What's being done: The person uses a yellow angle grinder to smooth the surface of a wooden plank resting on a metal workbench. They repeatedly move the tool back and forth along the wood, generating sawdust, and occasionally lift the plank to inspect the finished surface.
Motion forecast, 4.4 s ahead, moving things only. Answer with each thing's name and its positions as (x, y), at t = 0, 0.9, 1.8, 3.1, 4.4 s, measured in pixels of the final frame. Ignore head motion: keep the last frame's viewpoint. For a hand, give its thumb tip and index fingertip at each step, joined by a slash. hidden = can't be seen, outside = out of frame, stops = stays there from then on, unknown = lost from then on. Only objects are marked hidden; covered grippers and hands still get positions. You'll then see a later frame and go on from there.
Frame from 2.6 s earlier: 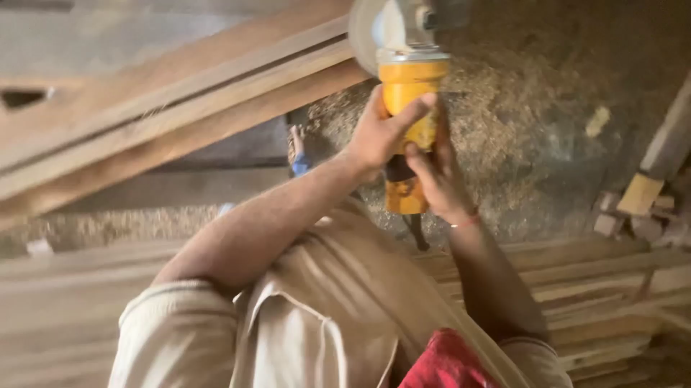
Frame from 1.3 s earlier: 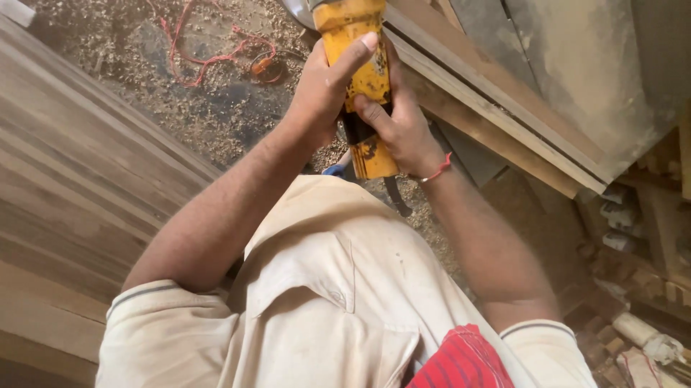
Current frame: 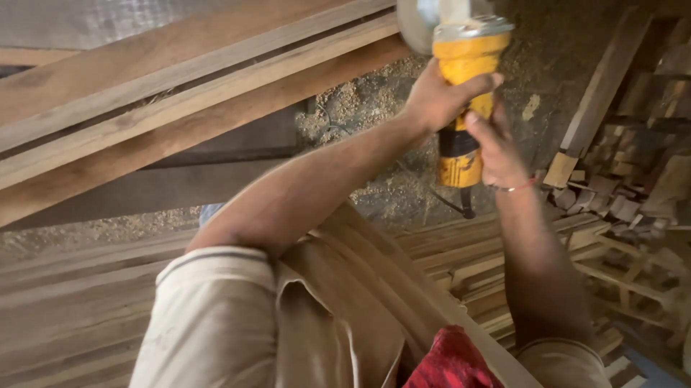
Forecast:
yellow angle grinder: (468, 67) (146, 147) (60, 198) (484, 39) (61, 193)
left hand: (500, 81)/(477, 65) (140, 170)/(150, 119) (48, 221)/(68, 165) (519, 45)/(501, 33) (44, 207)/(76, 155)
right hand: (469, 116)/(463, 68) (199, 204)/(181, 118) (117, 246)/(92, 171) (485, 89)/(480, 57) (104, 251)/(93, 174)

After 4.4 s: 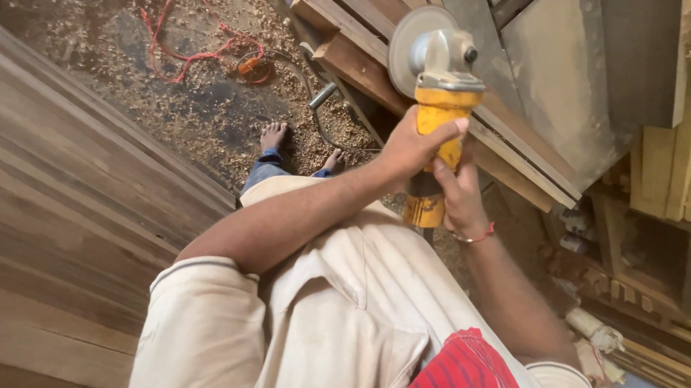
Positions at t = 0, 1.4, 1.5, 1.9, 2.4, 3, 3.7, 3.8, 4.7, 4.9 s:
yellow angle grinder: (443, 116) (573, 230) (575, 239) (581, 275) (564, 254) (485, 56) (463, 94) (475, 109) (576, 230) (576, 236)
left hand: (463, 123)/(453, 110) (586, 246)/(573, 235) (587, 255)/(570, 242) (595, 292)/(574, 278) (581, 270)/(564, 259) (507, 60)/(493, 46) (486, 119)/(469, 93) (501, 131)/(485, 106) (594, 249)/(576, 229) (590, 253)/(570, 233)
right hand: (437, 159)/(449, 123) (568, 259)/(576, 234) (570, 267)/(578, 243) (579, 297)/(575, 277) (559, 278)/(556, 262) (478, 109)/(497, 63) (451, 168)/(495, 94) (460, 179)/(503, 114) (553, 263)/(573, 239) (556, 263)/(579, 241)

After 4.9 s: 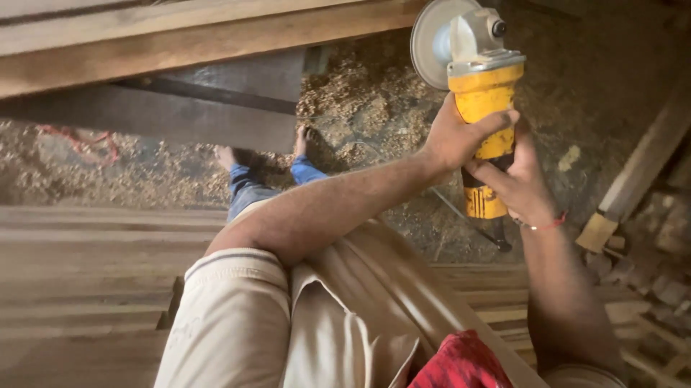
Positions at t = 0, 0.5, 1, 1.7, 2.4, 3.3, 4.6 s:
yellow angle grinder: (484, 101) (281, 119) (33, 157) (154, 149) (91, 172) (292, 132) (271, 149)
left hand: (512, 116)/(490, 93) (309, 132)/(301, 103) (36, 168)/(53, 128) (177, 164)/(174, 127) (93, 188)/(101, 151) (316, 150)/(313, 121) (293, 162)/(286, 129)
right hand: (468, 162)/(489, 108) (303, 191)/(304, 101) (125, 217)/(68, 118) (207, 210)/(188, 126) (155, 224)/(134, 156) (315, 193)/(319, 114) (305, 202)/(295, 131)

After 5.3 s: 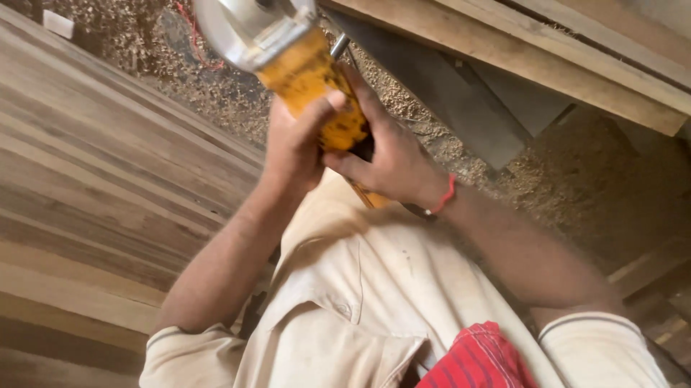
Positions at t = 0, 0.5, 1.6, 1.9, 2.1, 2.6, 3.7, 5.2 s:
yellow angle grinder: (304, 81) (465, 133) (543, 145) (589, 162) (620, 179) (679, 218) (421, 97) (323, 90)
left hand: (333, 101)/(330, 72) (487, 157)/(475, 115) (573, 169)/(564, 140) (617, 188)/(609, 164) (649, 203)/(642, 184) outside/(677, 216) (449, 118)/(441, 90) (359, 112)/(349, 79)
right hand: (325, 162)/(347, 58) (451, 195)/(481, 140) (519, 203)/(571, 143) (564, 214)/(609, 168) (592, 226)/(624, 189) (652, 252)/(675, 228) (429, 172)/(464, 80) (341, 175)/(368, 76)

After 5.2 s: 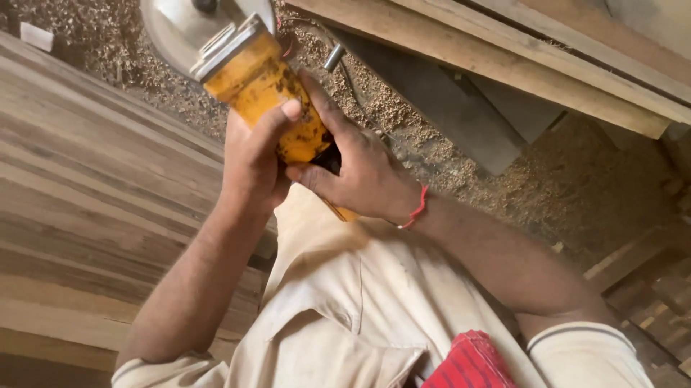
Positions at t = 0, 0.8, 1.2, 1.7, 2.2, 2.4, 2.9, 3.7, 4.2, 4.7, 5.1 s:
yellow angle grinder: (262, 88) (514, 160) (596, 193) (622, 196) (512, 176) (571, 194) (582, 196) (574, 191) (615, 206) (528, 159) (455, 120)
left hand: (294, 109)/(292, 75) (545, 183)/(536, 151) (621, 220)/(613, 202) (641, 228)/(618, 200) (535, 198)/(531, 179) (597, 218)/(592, 196) (599, 221)/(585, 194) (594, 214)/(589, 189) (637, 233)/(616, 202) (552, 184)/(546, 154) (480, 146)/(477, 119)
right hand: (294, 174)/(312, 71) (502, 217)/(541, 153) (578, 244)/(607, 200) (605, 242)/(623, 208) (500, 228)/(534, 181) (555, 238)/(582, 200) (568, 238)/(599, 201) (555, 235)/(587, 192) (594, 250)/(621, 218) (513, 215)/(561, 156) (448, 191)/(487, 116)

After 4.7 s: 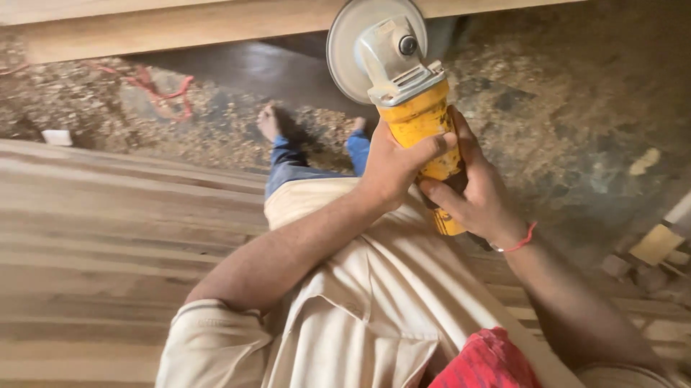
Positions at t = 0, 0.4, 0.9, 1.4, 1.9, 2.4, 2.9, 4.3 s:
yellow angle grinder: (418, 119) (315, 105) (202, 145) (240, 155) (159, 169) (254, 140) (475, 138) (568, 153)
left hand: (446, 140)/(438, 107) (341, 127)/(341, 96) (228, 165)/(232, 127) (266, 175)/(262, 135) (184, 187)/(185, 150) (286, 159)/(284, 123) (505, 162)/(500, 134) (595, 175)/(581, 142)
right hand: (423, 182)/(453, 104) (337, 179)/(348, 91) (249, 220)/(229, 116) (271, 222)/(272, 126) (218, 238)/(190, 146) (290, 209)/(284, 115) (455, 201)/(515, 126) (533, 207)/(583, 155)

